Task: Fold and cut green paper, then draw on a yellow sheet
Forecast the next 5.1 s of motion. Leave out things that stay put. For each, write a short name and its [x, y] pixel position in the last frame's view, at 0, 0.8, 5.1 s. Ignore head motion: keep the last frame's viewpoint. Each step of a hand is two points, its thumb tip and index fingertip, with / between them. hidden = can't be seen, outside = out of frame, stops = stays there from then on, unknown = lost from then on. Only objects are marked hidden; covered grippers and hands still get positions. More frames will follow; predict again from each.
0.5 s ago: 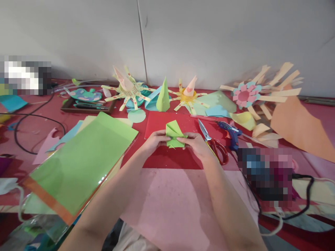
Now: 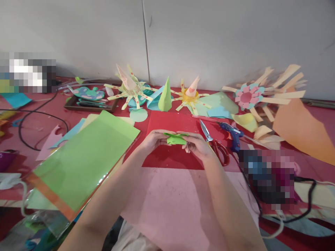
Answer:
small folded green paper: [176, 139] [174, 146] [189, 107]
plastic pack of colored paper: [85, 162] [85, 162] [76, 165]
left hand: [170, 137]/[173, 135] [177, 139]/[175, 144] [198, 209]/[202, 200]
right hand: [183, 138]/[179, 137] [184, 139]/[180, 138] [134, 127]/[138, 130]

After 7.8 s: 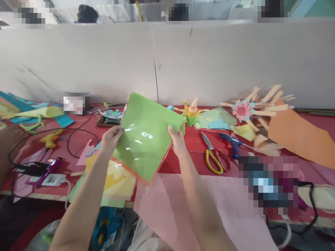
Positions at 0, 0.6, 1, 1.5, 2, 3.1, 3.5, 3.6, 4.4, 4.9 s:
plastic pack of colored paper: [147, 137] [172, 119] [181, 134] [184, 134] [183, 138] [189, 129] [208, 184] [214, 200] [190, 150] [186, 147]
yellow paper sheet: hidden hidden [183, 104] [184, 103] [182, 111] [204, 172] [208, 184] [214, 200] [197, 161] [187, 140]
left hand: [124, 128]/[123, 129] [142, 121]/[144, 121] [145, 127]/[148, 126] [145, 105]/[145, 99] [144, 113]/[144, 101] [160, 150]/[164, 146] [161, 160]/[176, 158] [166, 166]/[176, 161] [170, 156]/[170, 156] [181, 156]/[178, 142]

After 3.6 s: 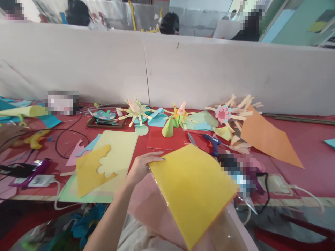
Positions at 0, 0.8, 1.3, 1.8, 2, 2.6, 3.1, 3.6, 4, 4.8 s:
plastic pack of colored paper: [193, 190] [176, 150] [171, 147] [159, 153] [158, 157] [157, 177] [161, 177] [167, 167] [157, 153] [156, 152]
yellow paper sheet: [193, 190] [179, 159] [172, 141] hidden hidden hidden hidden hidden hidden [193, 151]
left hand: [154, 164]/[163, 159] [158, 156]/[159, 155] [167, 155]/[165, 143] [149, 154]/[149, 148] [141, 154]/[141, 150] [149, 159]/[155, 158] [153, 162]/[158, 161] [133, 153]/[137, 149] [133, 156]/[133, 154] [130, 156]/[131, 153]

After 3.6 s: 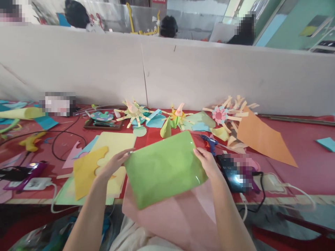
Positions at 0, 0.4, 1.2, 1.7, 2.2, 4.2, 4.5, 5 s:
plastic pack of colored paper: [165, 168] [156, 154] [154, 153] [152, 155] [155, 153] [100, 166] stops
yellow paper sheet: hidden hidden [191, 152] [190, 154] [196, 153] [173, 160] [172, 161] [170, 160]
left hand: [131, 155]/[135, 151] [131, 158]/[132, 156] [128, 157]/[129, 155] [125, 158]/[126, 156] [127, 158]/[129, 157] [103, 172]/[96, 165] [137, 162]/[138, 157] [152, 166]/[155, 153]
right hand: [193, 150]/[193, 154] [187, 150]/[184, 151] [188, 150]/[190, 153] [189, 152]/[189, 150] [197, 148]/[196, 150] [201, 155]/[201, 156] [200, 155]/[200, 156] [185, 157]/[184, 158]

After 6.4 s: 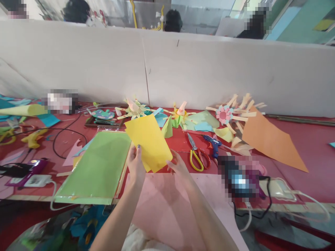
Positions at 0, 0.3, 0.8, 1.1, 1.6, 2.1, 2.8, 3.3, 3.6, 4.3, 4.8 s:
plastic pack of colored paper: [98, 165] [98, 165] [98, 165] [98, 165] [98, 165] [98, 165] [98, 165] [98, 165] [101, 165] [107, 167] [107, 167]
yellow paper sheet: [149, 143] [153, 136] [168, 132] [160, 136] [167, 132] [166, 129] [168, 128] [170, 126] [172, 125] [176, 124] [173, 124]
left hand: [140, 146]/[139, 142] [140, 140]/[142, 140] [159, 140]/[159, 140] [160, 142]/[159, 139] [158, 140]/[158, 136] [163, 143]/[163, 139] [164, 142]/[165, 145] [161, 144]/[164, 142] [141, 147]/[132, 140] [163, 140]/[166, 143] [166, 141]/[167, 140]
right hand: [166, 160]/[170, 149] [169, 158]/[166, 154] [177, 143]/[175, 145] [173, 146]/[171, 146] [176, 143]/[175, 144] [175, 144]/[176, 144] [175, 146]/[179, 142] [176, 144]/[179, 143] [177, 143]/[180, 142] [179, 142]/[183, 143] [177, 142]/[179, 143]

